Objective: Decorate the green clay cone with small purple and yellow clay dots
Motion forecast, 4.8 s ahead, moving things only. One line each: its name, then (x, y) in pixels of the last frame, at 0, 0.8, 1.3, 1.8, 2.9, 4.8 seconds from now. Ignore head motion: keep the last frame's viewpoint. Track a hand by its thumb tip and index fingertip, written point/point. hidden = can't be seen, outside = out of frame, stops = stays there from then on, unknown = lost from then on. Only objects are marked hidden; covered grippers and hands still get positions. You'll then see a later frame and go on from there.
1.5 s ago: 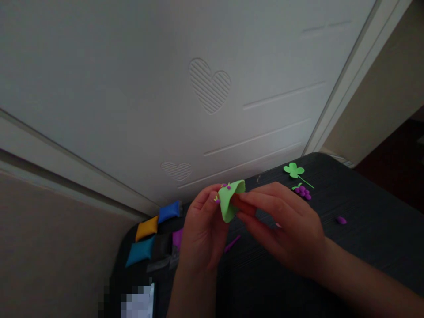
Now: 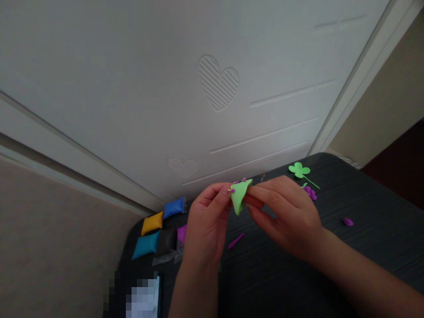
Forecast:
green dotted clay cone with brown stem: (239, 194) (230, 193) (238, 196) (240, 198) (238, 204) (242, 205)
left hand: (229, 188)/(235, 186) (216, 187)/(222, 186) (224, 192)/(225, 183) (226, 196)/(227, 185) (188, 185)/(194, 181) (241, 244)/(243, 244)
right hand: (250, 208)/(242, 193) (248, 211)/(248, 189) (249, 214)/(249, 188) (248, 210)/(243, 200) (242, 207)/(244, 202) (306, 235)/(295, 217)

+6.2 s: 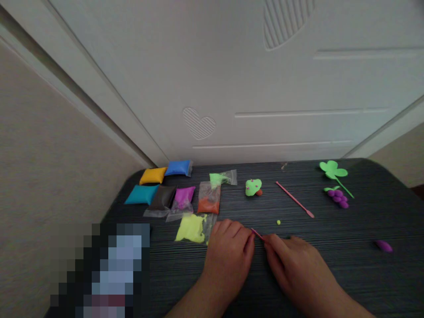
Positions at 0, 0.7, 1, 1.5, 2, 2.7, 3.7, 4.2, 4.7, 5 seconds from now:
pink plastic clay knife: (266, 240) (267, 241) (266, 241) (267, 241) (267, 240) (311, 224) (317, 234) stops
thin purple clay strip: hidden (251, 234) (251, 234) (252, 232) (254, 231) (246, 223) stops
left hand: (251, 235)/(252, 240) (251, 237)/(252, 241) (251, 235)/(252, 240) (253, 236)/(252, 241) (256, 238)/(252, 242) (260, 235)/(260, 224) (282, 260)/(282, 249) (269, 249)/(269, 252) (266, 248)/(267, 253) (254, 230)/(260, 255)
right hand: (271, 250)/(267, 253) (272, 249)/(265, 251) (272, 251)/(267, 254) (272, 250)/(269, 253) (276, 252)/(271, 250) (311, 226)/(305, 223) (301, 246)/(289, 234) (296, 248)/(286, 237) stops

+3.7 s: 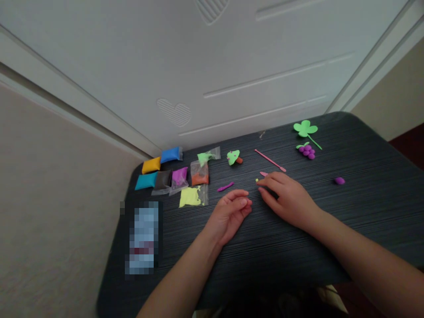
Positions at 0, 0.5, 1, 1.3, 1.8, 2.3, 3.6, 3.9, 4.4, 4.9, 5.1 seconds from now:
tiny purple clay piece: hidden hidden hidden hidden (244, 204) hidden hidden (260, 203) hidden hidden hidden
left hand: (248, 201)/(248, 195) (235, 195)/(237, 197) (233, 195)/(235, 198) (226, 186)/(230, 200) (236, 194)/(239, 208) (240, 203)/(245, 215) (238, 195)/(250, 196) (234, 192)/(247, 196) stops
right hand: (263, 191)/(257, 185) (260, 193)/(254, 187) (261, 194)/(254, 187) (260, 195)/(253, 189) (251, 213)/(242, 198) (248, 215)/(244, 214) (259, 204)/(255, 200) (258, 208)/(262, 203) (261, 201)/(257, 197) (258, 206)/(265, 201) (259, 208)/(265, 202)

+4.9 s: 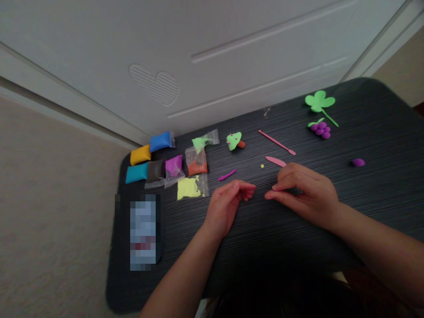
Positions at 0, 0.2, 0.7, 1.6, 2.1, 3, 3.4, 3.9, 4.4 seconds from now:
left hand: (239, 184)/(255, 187) (239, 183)/(255, 187) (240, 184)/(254, 186) (242, 185)/(254, 186) (225, 180)/(223, 171) (223, 180)/(226, 177) (222, 178)/(226, 176) (222, 179)/(226, 172) (221, 178)/(225, 170)
right hand: (269, 198)/(277, 192) (269, 200)/(278, 194) (272, 194)/(271, 192) (270, 195)/(264, 186) (270, 195)/(263, 187) (267, 199)/(260, 192) (266, 198)/(257, 189) (266, 196)/(256, 189) (267, 193)/(253, 186)

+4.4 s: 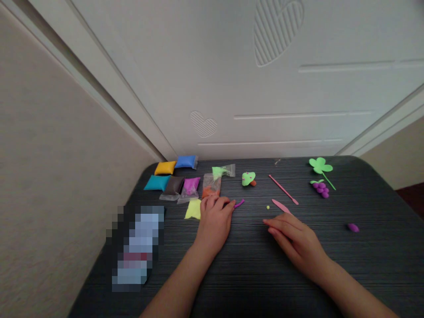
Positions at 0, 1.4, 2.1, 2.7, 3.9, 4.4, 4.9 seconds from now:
right hand: (274, 234)/(263, 224) (272, 236)/(264, 226) (270, 243)/(271, 240) (269, 243)/(267, 238) (272, 238)/(263, 231) (271, 241)/(271, 237) (270, 240)/(268, 232)

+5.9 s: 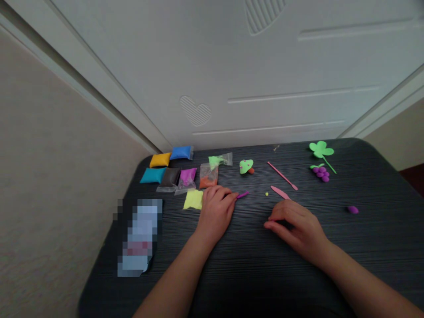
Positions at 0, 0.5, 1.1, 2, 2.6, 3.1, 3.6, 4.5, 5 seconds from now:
thin purple clay strip: (242, 195) (241, 197) (241, 197) (242, 196) (239, 204) (242, 194) stops
tiny purple clay piece: hidden hidden hidden hidden (269, 225) (272, 227) (266, 224) (257, 220) hidden
left hand: (235, 200)/(239, 195) (234, 199)/(239, 191) (238, 203)/(239, 198) (245, 212)/(241, 192) (236, 203)/(238, 200) (237, 202)/(240, 195) (235, 201)/(239, 196) (236, 201)/(239, 197) (238, 202)/(239, 196)
right hand: (269, 226)/(270, 224) (268, 225)/(264, 219) (267, 222)/(261, 214) (266, 224)/(263, 219) (266, 231)/(268, 226) (266, 233)/(273, 230) (268, 224)/(261, 218) (259, 229)/(256, 223) (264, 222)/(260, 218)

